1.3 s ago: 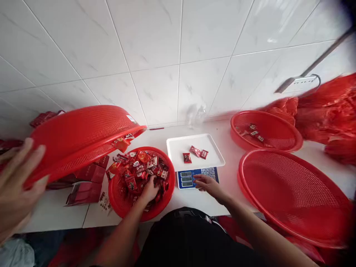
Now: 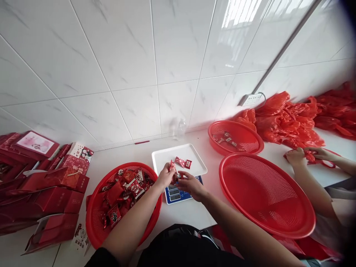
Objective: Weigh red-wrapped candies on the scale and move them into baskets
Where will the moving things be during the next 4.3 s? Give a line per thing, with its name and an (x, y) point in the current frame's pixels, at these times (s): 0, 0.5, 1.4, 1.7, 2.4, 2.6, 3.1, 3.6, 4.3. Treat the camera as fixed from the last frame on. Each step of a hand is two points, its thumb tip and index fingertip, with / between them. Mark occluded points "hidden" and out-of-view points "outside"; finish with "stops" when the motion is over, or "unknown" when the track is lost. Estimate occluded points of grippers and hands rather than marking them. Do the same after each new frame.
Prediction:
dark red square candy: (172, 170) (172, 170) (172, 170) (172, 170) (172, 170) (172, 170) hidden hidden (220, 165)
red patterned candy: (180, 161) (180, 161) (180, 161) (185, 159) (200, 155) (228, 167) (232, 179) stops
handful of red candies: (174, 173) (172, 167) (174, 161) (174, 161) (174, 161) (174, 161) (174, 161) (169, 155) (215, 163)
left hand: (175, 168)/(175, 167) (172, 173)/(171, 164) (154, 220)/(162, 195) (153, 226)/(160, 205) (157, 205)/(159, 198) (157, 205)/(159, 197) (159, 202)/(160, 195) (154, 202)/(154, 197) (146, 203)/(142, 187)
right hand: (177, 179)/(177, 171) (213, 182)/(213, 171) (185, 172)/(186, 160) (171, 166)/(174, 156) (199, 147)/(195, 151) (220, 161)/(221, 161) (176, 165)/(182, 157) (165, 162)/(165, 156) (211, 164)/(216, 161)

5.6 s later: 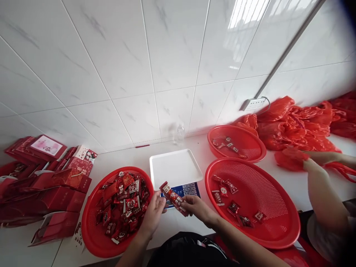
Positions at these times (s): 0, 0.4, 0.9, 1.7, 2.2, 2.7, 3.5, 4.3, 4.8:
long red candy bar: (172, 195) (187, 169) (174, 164) stops
small red and white rectangular candy: hidden hidden hidden hidden (145, 182) (161, 159) stops
red candy packet with white edges: hidden hidden hidden hidden hidden (165, 179) (171, 174) stops
left hand: (164, 198)/(163, 190) (147, 199)/(143, 190) (135, 199)/(137, 188) (134, 209)/(136, 205) (144, 186)/(142, 187) (165, 170)/(164, 173) (133, 209)/(133, 201) (136, 217)/(131, 200) (127, 211)/(128, 199)
right hand: (179, 202)/(180, 206) (185, 184)/(184, 175) (182, 201)/(179, 198) (169, 205)/(167, 202) (169, 203)/(167, 199) (177, 202)/(174, 198) (170, 167)/(172, 160) (174, 182)/(172, 176) (179, 188)/(177, 183)

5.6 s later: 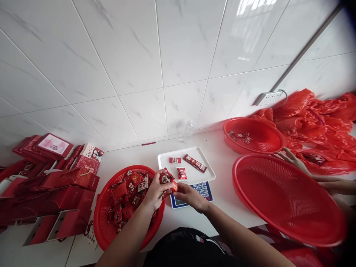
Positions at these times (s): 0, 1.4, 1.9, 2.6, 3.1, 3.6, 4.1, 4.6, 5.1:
red candy packet with white edges: (182, 173) (182, 173) (182, 173) (182, 173) (182, 173) (182, 173) (182, 173) (186, 166) (205, 158)
bright red candy packet: (172, 186) (194, 171) stops
dark red candy with white emblem: (165, 178) (179, 196) (190, 180) hidden hidden (188, 170) (188, 170) hidden hidden
dark red printed candy: hidden (172, 208) (170, 206) (165, 202) (156, 209) (154, 210) (151, 214) (153, 215) (159, 209)
large red plastic basket: (286, 199) (286, 199) (286, 199) (286, 199) (286, 199) (277, 195) (264, 193) stops
left hand: (174, 184)/(166, 172) (183, 197)/(179, 182) (177, 190)/(175, 190) (164, 201)/(163, 194) (153, 207)/(152, 200) (151, 208)/(150, 201) (148, 210)/(147, 204) (149, 210)/(148, 204) (155, 204)/(154, 198)
right hand: (173, 194)/(171, 188) (187, 184)/(185, 185) (187, 177)/(189, 180) (176, 175)/(175, 166) (177, 171)/(177, 169) (231, 190)/(230, 181) (187, 175)/(191, 161) (181, 168)/(184, 162) (201, 156)/(203, 157)

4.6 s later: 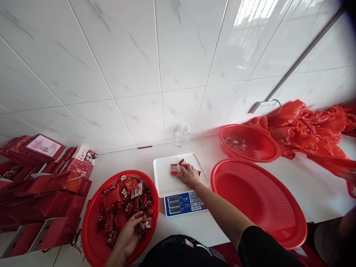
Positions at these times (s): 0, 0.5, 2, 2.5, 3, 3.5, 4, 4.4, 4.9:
long red candy bar: (188, 167) (188, 167) (183, 162) (231, 183) (234, 207) stops
red candy packet with white edges: (181, 174) (200, 166) (231, 185) hidden hidden hidden hidden hidden hidden
dark red printed candy: (145, 224) (152, 218) (147, 223) (146, 220) hidden hidden hidden hidden hidden
red candy with white print: hidden hidden hidden hidden hidden (126, 207) (163, 197) (182, 188) (183, 178)
red candy with white dots: hidden hidden hidden hidden hidden hidden hidden (165, 189) (173, 174)
dark red square candy: hidden hidden hidden hidden hidden hidden hidden (167, 201) (171, 193)
left hand: (142, 218)/(141, 212) (148, 213)/(147, 206) (144, 217)/(143, 211) (144, 214)/(142, 209) (149, 219)/(151, 203) (132, 205)/(131, 200) (166, 201)/(168, 201) (172, 186)/(172, 187) (173, 186)/(170, 179)
right hand: (177, 174)/(179, 167) (197, 163)/(199, 163) (179, 160)/(178, 163) (226, 168)/(229, 168) (194, 185)/(194, 176) (179, 200)/(176, 195) (169, 196)/(164, 198) (183, 183)/(182, 184) (179, 195)/(178, 189)

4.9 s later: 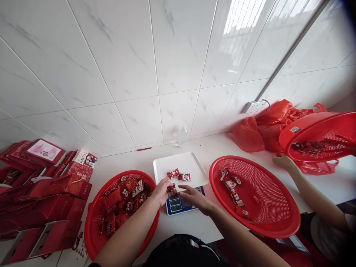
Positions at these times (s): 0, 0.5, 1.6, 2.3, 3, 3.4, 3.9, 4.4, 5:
dark red square candy: (172, 191) (171, 191) (189, 172) stops
small red and gold candy: hidden hidden hidden hidden (140, 206) (175, 181) (184, 182) (181, 177) (181, 177)
left hand: (173, 184)/(170, 178) (172, 189)/(168, 184) (144, 223)/(144, 214) (146, 226)/(149, 209) (146, 208)/(147, 206) (182, 186)/(178, 176) (183, 182)/(179, 170) (149, 201)/(149, 200) (150, 221)/(153, 211)
right hand: (180, 192)/(178, 186) (173, 195)/(174, 190) (181, 191)/(179, 187) (177, 200)/(174, 196) (177, 204)/(175, 199) (179, 182)/(178, 176) (188, 175)/(188, 168) (221, 189)/(222, 180) (206, 176)/(206, 168)

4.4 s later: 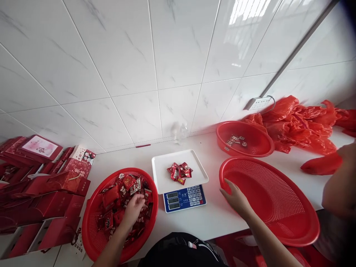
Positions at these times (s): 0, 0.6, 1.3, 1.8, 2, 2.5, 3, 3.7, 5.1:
dark red square candy: (187, 171) (187, 171) (182, 166) (179, 162) (186, 157) (246, 196) stops
left hand: (147, 199)/(147, 198) (148, 218)/(151, 208) (144, 221)/(147, 209) (142, 222)/(147, 210) (142, 222)/(146, 211) (143, 221)/(146, 211) (141, 228)/(143, 215) (147, 211)/(142, 192) (139, 195)/(140, 189)
right hand: (220, 187)/(221, 179) (205, 174)/(206, 166) (168, 175)/(170, 165) (173, 162)/(175, 165) (188, 153)/(188, 159) (212, 170)/(215, 164) (172, 170)/(169, 165) (225, 175)/(230, 169) (156, 198)/(154, 191)

